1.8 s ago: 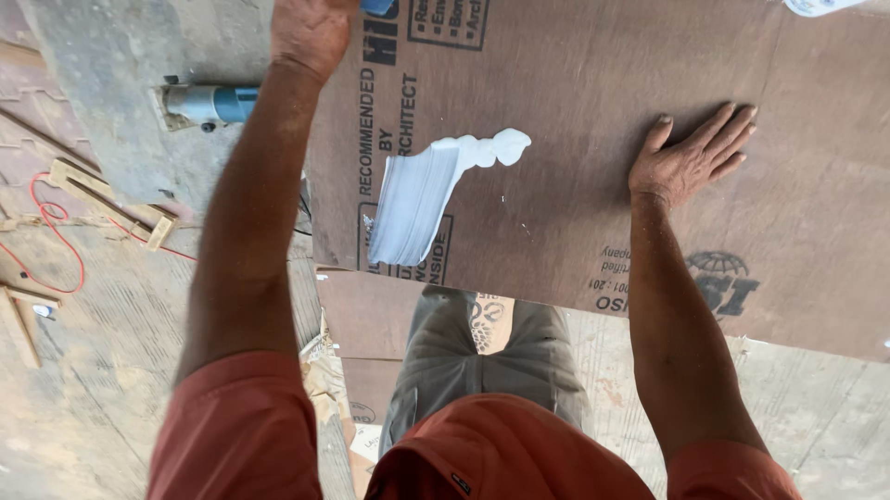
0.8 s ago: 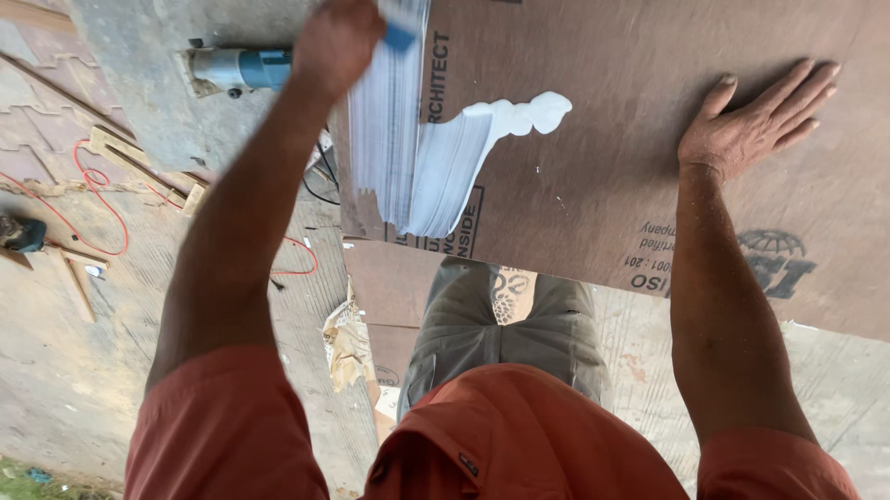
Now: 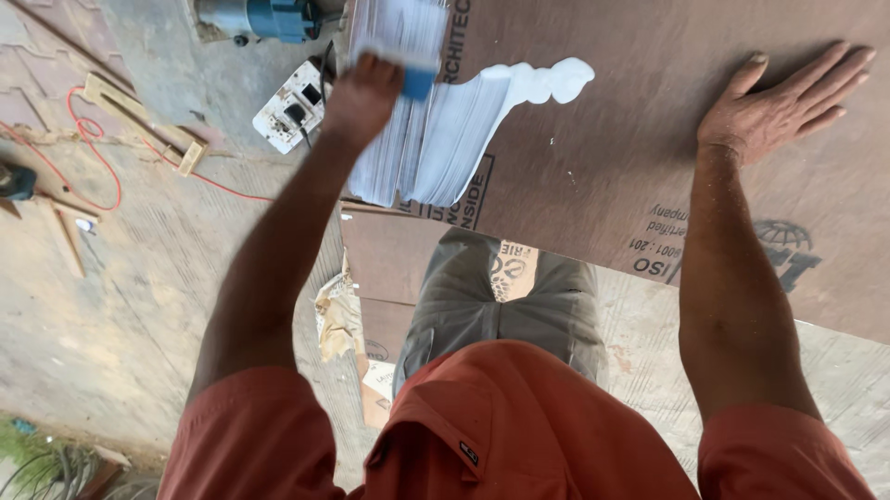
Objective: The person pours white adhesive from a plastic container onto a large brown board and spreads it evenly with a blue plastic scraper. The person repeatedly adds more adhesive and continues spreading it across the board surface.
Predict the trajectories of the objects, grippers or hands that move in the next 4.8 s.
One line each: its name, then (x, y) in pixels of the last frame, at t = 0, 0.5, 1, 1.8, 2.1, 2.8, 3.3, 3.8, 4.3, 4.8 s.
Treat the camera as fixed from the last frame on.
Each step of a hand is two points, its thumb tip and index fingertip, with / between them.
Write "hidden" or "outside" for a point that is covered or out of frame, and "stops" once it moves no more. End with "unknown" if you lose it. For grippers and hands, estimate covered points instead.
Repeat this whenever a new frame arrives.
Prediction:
blue plastic scraper: (407, 75) (372, 163) (349, 217) (465, 70) (445, 137) outside outside outside outside outside
left hand: (383, 87)/(390, 71) (355, 171)/(362, 155) (337, 223)/(343, 211) (439, 99)/(446, 87) (443, 135)/(446, 133) outside outside outside outside outside
right hand: (762, 61)/(846, 50) (766, 56)/(852, 44) (766, 53)/(850, 43) (767, 49)/(849, 42) (763, 51)/(845, 45) (753, 57)/(826, 55) (751, 51)/(830, 48) (754, 56)/(833, 55) stops

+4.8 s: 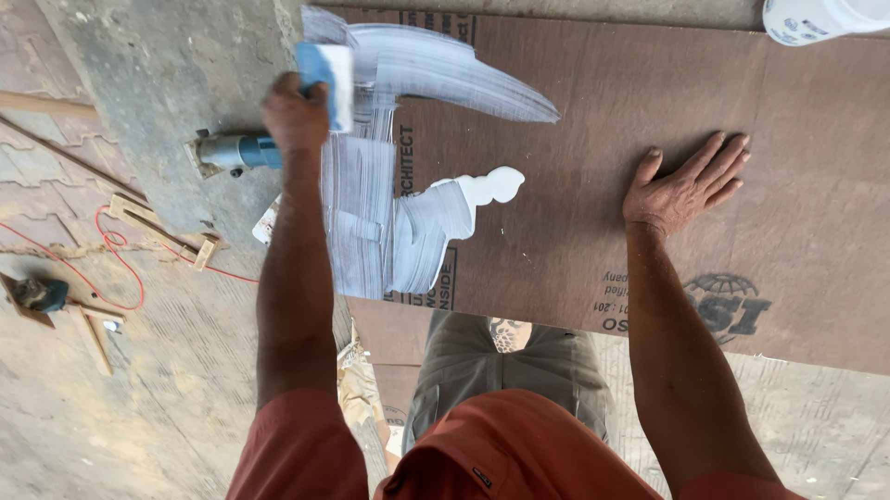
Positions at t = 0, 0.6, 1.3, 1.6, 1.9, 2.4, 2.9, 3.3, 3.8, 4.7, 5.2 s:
blue plastic scraper: (324, 85) (282, 125) (313, 189) (373, 229) (364, 260) (353, 249) (341, 236) (296, 126) (332, 151) (391, 193) (480, 232)
left hand: (311, 83)/(306, 92) (294, 138)/(290, 145) (315, 192)/(307, 198) (355, 235)/(344, 239) (348, 255)/(343, 254) (324, 78)/(315, 78) (329, 247)/(331, 246) (292, 136)/(286, 141) unknown

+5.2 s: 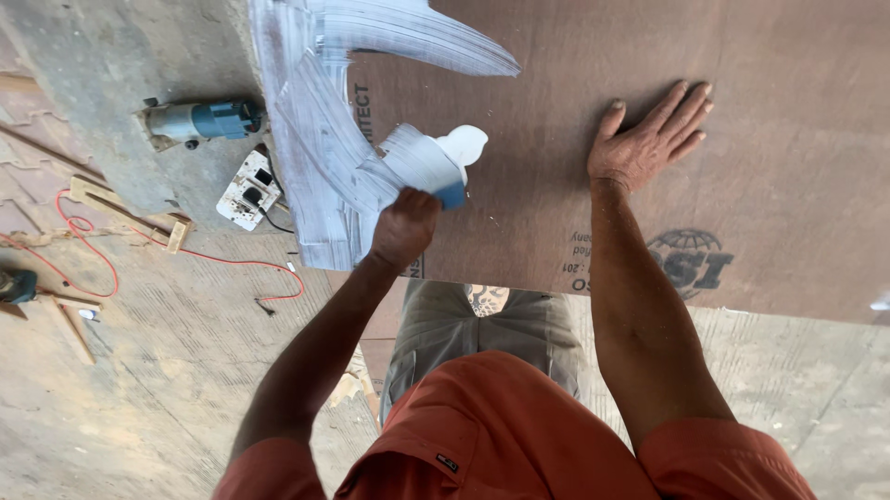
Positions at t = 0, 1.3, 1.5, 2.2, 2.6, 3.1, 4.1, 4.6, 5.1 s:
blue plastic scraper: (446, 196) outside outside outside outside (657, 46) outside (244, 4) outside
left hand: (420, 196)/(423, 196) outside (220, 2)/outside (399, 3)/(397, 0) (590, 22)/(592, 11) (643, 63)/(636, 55) (271, 5)/outside (271, 33)/(275, 32) outside
right hand: (624, 98)/(689, 83) (603, 100)/(675, 73) (599, 95)/(662, 75) (606, 94)/(661, 79) (631, 110)/(667, 82) (718, 29)/outside (807, 7)/outside stops

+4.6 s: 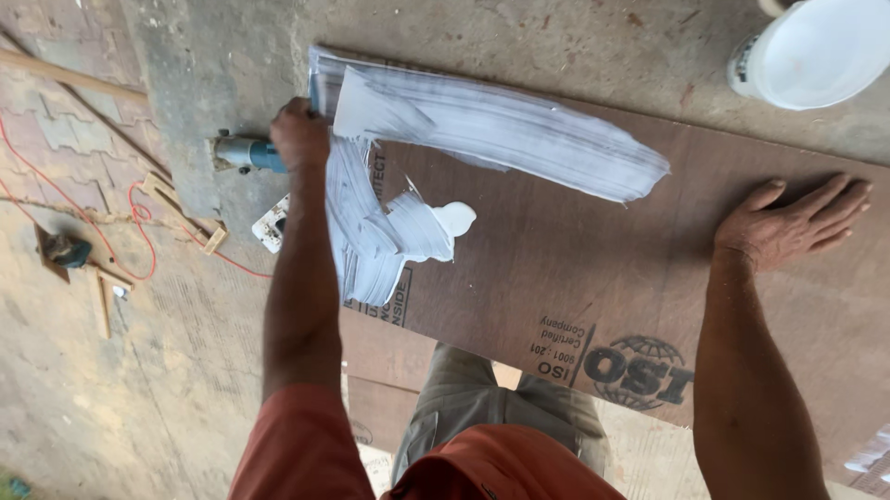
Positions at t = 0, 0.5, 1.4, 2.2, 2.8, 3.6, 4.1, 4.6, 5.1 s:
blue plastic scraper: (316, 92) (323, 61) (317, 46) (387, 78) (329, 55) (333, 93) (558, 213) (482, 196) (408, 180)
left hand: (331, 115)/(334, 114) (334, 86)/(335, 85) (321, 50)/(322, 53) (355, 80)/(365, 77) (330, 68)/(329, 68) (341, 114)/(339, 108) (526, 210)/(508, 206) (360, 178)/(362, 174) (402, 202)/(403, 199)

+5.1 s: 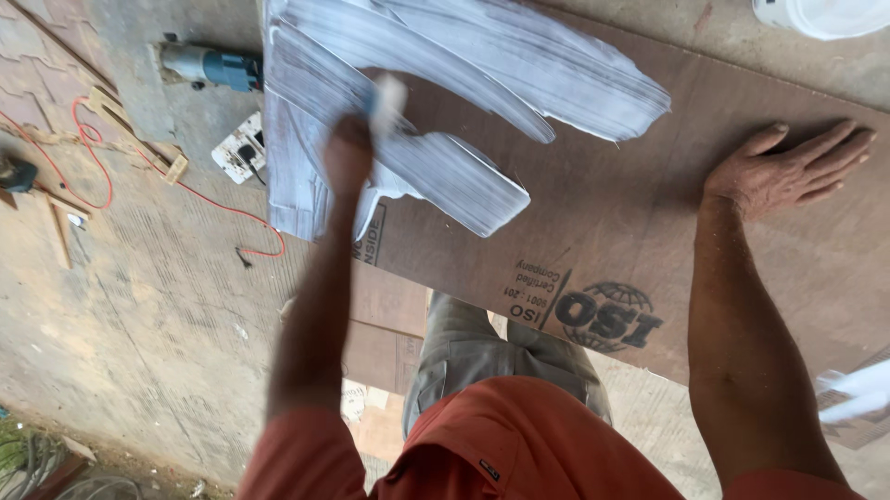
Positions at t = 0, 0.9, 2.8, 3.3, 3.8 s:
blue plastic scraper: (382, 101) (318, 133) (358, 247) (446, 271) (536, 296)
left hand: (375, 127)/(376, 123) (307, 148)/(310, 139) (365, 258)/(360, 256) (276, 144)/(274, 131) (514, 313)/(516, 301)

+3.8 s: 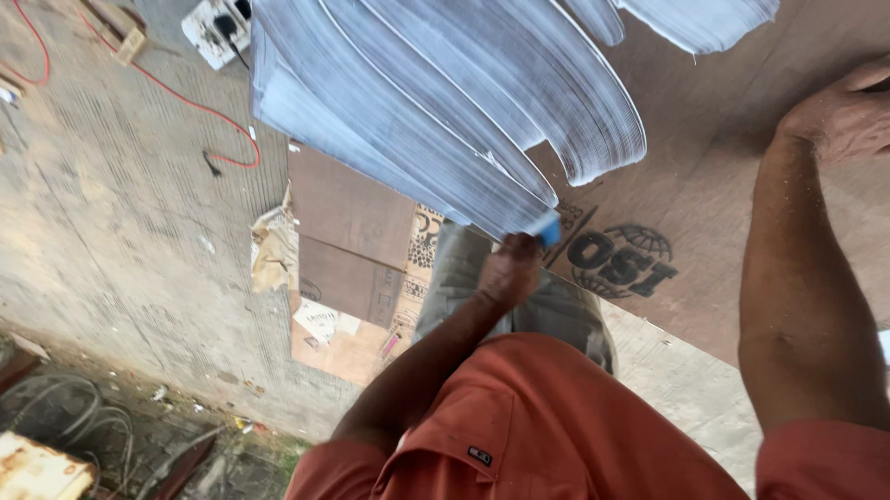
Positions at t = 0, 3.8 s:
blue plastic scraper: (544, 231) outside
left hand: (517, 246)/(521, 234) outside
right hand: outside (889, 82)/outside

